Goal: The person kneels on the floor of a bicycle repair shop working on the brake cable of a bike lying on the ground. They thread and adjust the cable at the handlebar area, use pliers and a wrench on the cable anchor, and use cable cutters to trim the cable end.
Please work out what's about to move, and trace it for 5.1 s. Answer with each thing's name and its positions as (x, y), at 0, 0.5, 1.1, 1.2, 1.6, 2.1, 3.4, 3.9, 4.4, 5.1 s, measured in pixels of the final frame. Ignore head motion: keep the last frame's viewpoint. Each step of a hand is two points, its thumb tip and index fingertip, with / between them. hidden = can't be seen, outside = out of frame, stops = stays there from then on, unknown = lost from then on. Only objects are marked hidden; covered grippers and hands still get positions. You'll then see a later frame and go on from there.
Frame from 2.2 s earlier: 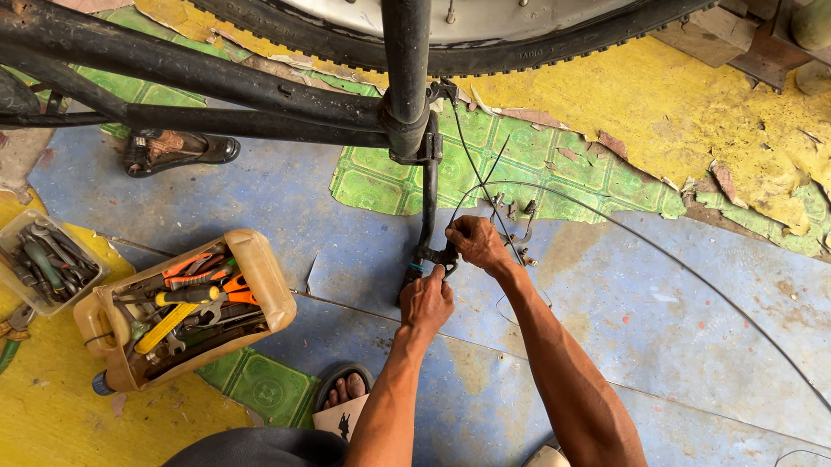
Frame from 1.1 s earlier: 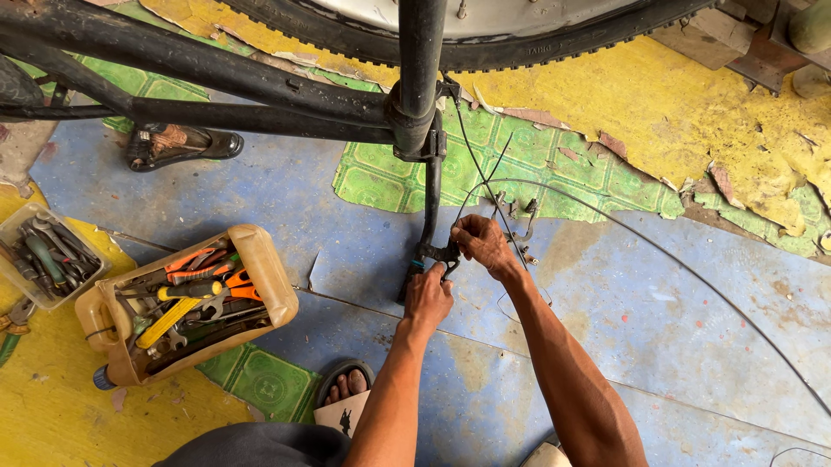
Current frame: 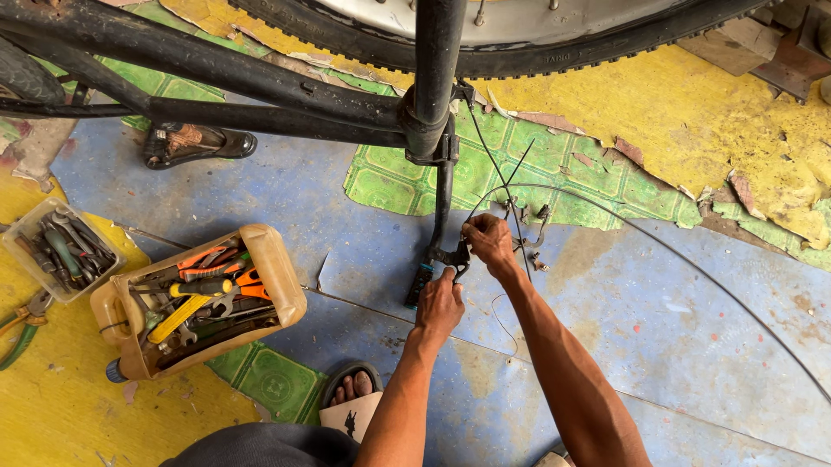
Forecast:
long black brake cable: (636, 227) (640, 229) (657, 234) (657, 234) (657, 234) (657, 234) (659, 233) (656, 232) (657, 232) (651, 229)
left hand: (462, 282)/(455, 271) (462, 281)/(456, 273) (467, 273)/(461, 275) (468, 273)/(461, 275) (463, 259)/(455, 259) (461, 270)/(449, 254) (469, 288)/(456, 289) stops
right hand: (465, 225)/(466, 228) (469, 223)/(464, 225) (489, 230)/(492, 222) (495, 227)/(496, 221) (531, 247)/(536, 237) (558, 239)/(556, 238) (463, 233)/(460, 238) stops

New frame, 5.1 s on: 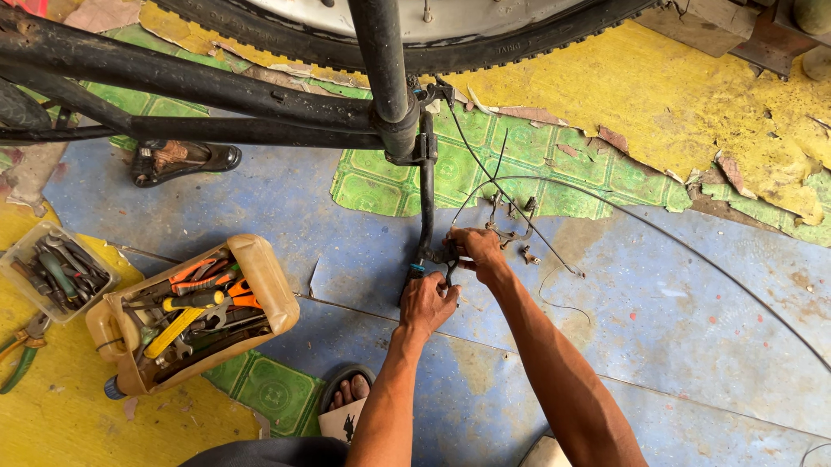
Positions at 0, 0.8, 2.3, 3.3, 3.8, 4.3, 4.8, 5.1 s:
long black brake cable: (631, 214) (626, 213) (628, 215) (585, 201) (587, 202) (597, 200) stops
orange-handled cable cutters: (197, 275) (197, 275) (197, 275) (197, 275) (197, 275) (197, 275) (203, 272) (177, 255)
left hand: (459, 289)/(444, 289) (457, 287)/(443, 289) (429, 293)/(435, 273) (437, 280)/(437, 264) (387, 249)/(384, 238) (203, 290)/(206, 269) (210, 298)/(211, 287) (192, 281)/(187, 272)
right hand: (449, 231)/(447, 236) (446, 225)/(449, 228) (459, 240)/(452, 245) (447, 258)/(450, 268) (447, 265)/(451, 268) (453, 265)/(454, 269) stops

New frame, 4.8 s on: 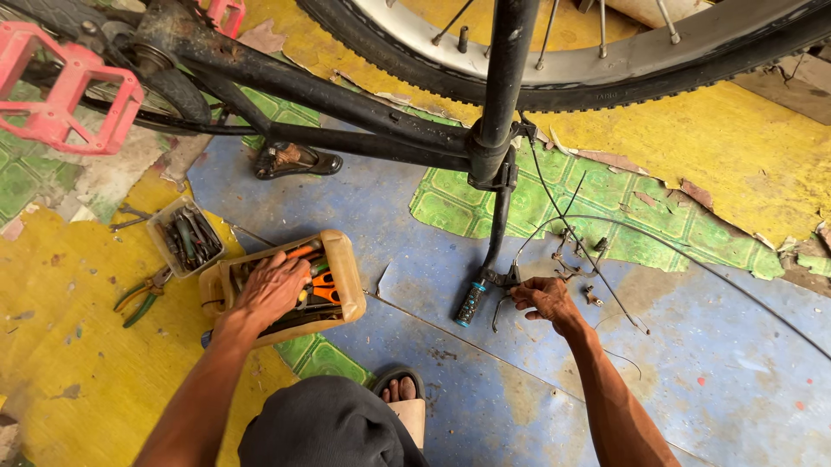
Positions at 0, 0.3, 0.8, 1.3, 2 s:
long black brake cable: (670, 246) (675, 248) (808, 307) stops
orange-handled cable cutters: (299, 254) (292, 234) (539, 272) (556, 229) (579, 278)
left hand: (300, 277)/(301, 269) (298, 256)/(294, 250) (541, 284)/(527, 279) (591, 297)/(578, 288) (610, 236)/(614, 220)
right hand: (514, 290)/(515, 295) (516, 290)/(517, 294) (556, 300)/(543, 256) (572, 325)/(551, 278) (585, 278)/(561, 244)

